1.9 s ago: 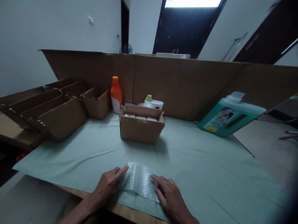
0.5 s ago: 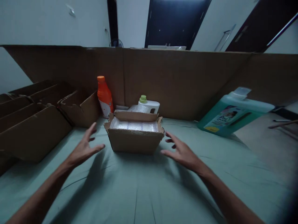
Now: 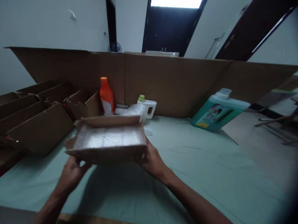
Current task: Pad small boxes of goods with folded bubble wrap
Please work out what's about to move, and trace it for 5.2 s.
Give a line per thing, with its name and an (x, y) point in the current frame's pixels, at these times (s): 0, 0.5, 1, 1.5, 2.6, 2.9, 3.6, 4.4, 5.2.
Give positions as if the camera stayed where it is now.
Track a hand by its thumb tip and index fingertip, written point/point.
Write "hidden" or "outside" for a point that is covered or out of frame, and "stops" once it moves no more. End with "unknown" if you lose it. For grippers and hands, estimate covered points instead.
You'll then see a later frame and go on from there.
cardboard box of pale packs: (108, 143) (174, 152) (219, 166) hidden hidden hidden (244, 142) stops
cardboard box of red packets: (85, 105) (85, 105) (85, 105) (85, 105) (85, 105) (87, 104) (88, 152) (104, 159) (123, 141)
bubble wrap sheet: (109, 138) (176, 145) (225, 155) hidden hidden hidden hidden hidden hidden
bubble wrap strip: hidden (133, 128) (133, 128) (133, 128) (133, 128) (133, 128) (133, 128) (150, 131) (171, 148)
left hand: (100, 150)/(93, 146) (157, 155)/(152, 142) (198, 155)/(193, 139) (195, 172)/(199, 164) (92, 106)/(88, 98) (89, 103)/(90, 105) (77, 178)/(68, 171) (92, 174)/(87, 170) (113, 159)/(107, 150)
right hand: (134, 152)/(139, 130) (190, 170)/(193, 162) (243, 187)/(243, 173) unknown

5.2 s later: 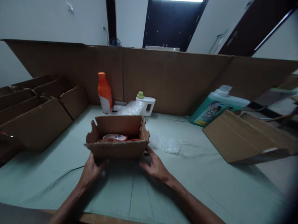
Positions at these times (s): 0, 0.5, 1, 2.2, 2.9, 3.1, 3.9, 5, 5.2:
cardboard box of red packets: (119, 138) (123, 137) (122, 137) (122, 137) (133, 150) (132, 134) (129, 131) stops
bubble wrap strip: (167, 144) (175, 147) (168, 193) (140, 196) (126, 183) (126, 183) (132, 181) (125, 187) (127, 183)
left hand: (108, 156)/(102, 147) (108, 158)/(101, 144) (111, 191)/(103, 171) (106, 191)/(108, 176) unknown
right hand: (142, 164)/(139, 143) (156, 138)/(154, 133) (156, 189)/(148, 174) (178, 185)/(173, 179) (148, 163)/(146, 161) (148, 155)/(147, 150) (167, 171)/(168, 166) (128, 216)/(127, 196) (131, 198)/(135, 172)

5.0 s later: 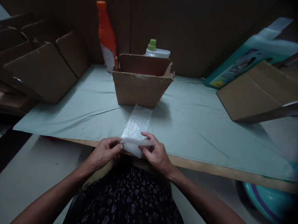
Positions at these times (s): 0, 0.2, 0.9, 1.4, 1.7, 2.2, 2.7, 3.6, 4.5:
bubble wrap strip: (137, 129) (138, 129) (137, 127) (136, 125) (137, 127) (137, 124) (139, 131) (168, 65) hidden
left hand: (125, 146)/(126, 147) (123, 139)/(122, 142) (124, 147)/(130, 135) (129, 142)/(130, 132) (130, 133)/(134, 127) (126, 131)/(123, 125) (140, 137)/(138, 129) (137, 110)/(140, 108) (137, 110)/(141, 112)
right hand: (140, 146)/(139, 134) (141, 138)/(145, 122) (139, 144)/(135, 143) (140, 142)/(136, 139) (144, 138)/(141, 132) (143, 130)/(139, 127) (142, 133)/(142, 127) (171, 63)/(173, 56) (154, 85)/(155, 87)

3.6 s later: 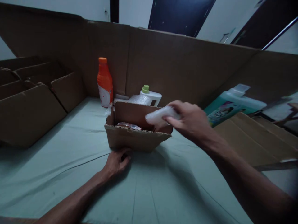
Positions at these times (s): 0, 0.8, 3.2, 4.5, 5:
cardboard box of red packets: (137, 129) (137, 129) (181, 170) outside outside
left hand: (128, 156)/(132, 152) (129, 157)/(134, 157) (143, 167)/(142, 150) (161, 188)/(158, 178) (161, 193)/(161, 187)
right hand: (164, 116)/(165, 110) (147, 129)/(148, 131) (175, 208)/(183, 177) outside outside

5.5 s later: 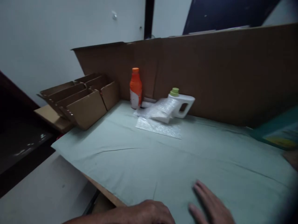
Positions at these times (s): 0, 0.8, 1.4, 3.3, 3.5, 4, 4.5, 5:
cardboard box with cracker bag: (86, 109) (100, 126) (138, 145) (119, 146) (119, 148) (125, 146) (136, 129) (158, 122)
long bubble wrap strip: hidden hidden hidden (189, 171) (189, 171) (189, 171) (189, 171) (174, 192)
short bubble wrap sheet: hidden hidden hidden (156, 113) (153, 111) (191, 159) (207, 172) (172, 186)
curled bubble wrap strip: hidden hidden hidden (152, 111) (150, 111) (187, 154) (195, 157) (173, 173)
left hand: outside (87, 135)/(86, 132) (119, 153)/(117, 144) (108, 162)/(106, 160) (108, 162)/(106, 159) (108, 162)/(105, 162) (121, 151)/(114, 146) (140, 137)/(137, 126)

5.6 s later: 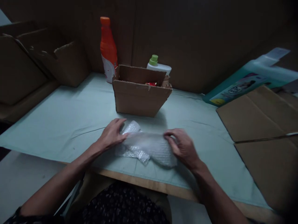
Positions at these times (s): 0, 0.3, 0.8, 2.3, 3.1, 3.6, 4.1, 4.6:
long bubble wrap strip: (154, 148) (174, 132) (184, 140) (172, 140) (137, 155) (128, 152) (121, 150) (113, 143)
short bubble wrap sheet: (133, 151) (133, 151) (133, 151) (131, 153) (128, 147) (125, 145) (123, 158) (115, 149)
curled bubble wrap strip: (132, 132) (131, 134) (78, 115) (57, 115) stops
left hand: (129, 133)/(126, 120) (122, 129)/(119, 116) (67, 111)/(62, 105) (119, 143)/(114, 148) (113, 133)/(116, 125) (109, 124)/(105, 113) (102, 189)/(121, 172) (106, 164)/(111, 165)
right hand: (167, 135)/(163, 136) (182, 129)/(182, 124) (151, 141)/(150, 132) (172, 133)/(169, 131) (138, 141)/(137, 131) (145, 164)/(140, 148) (142, 168)/(135, 161) (127, 165)/(119, 164)

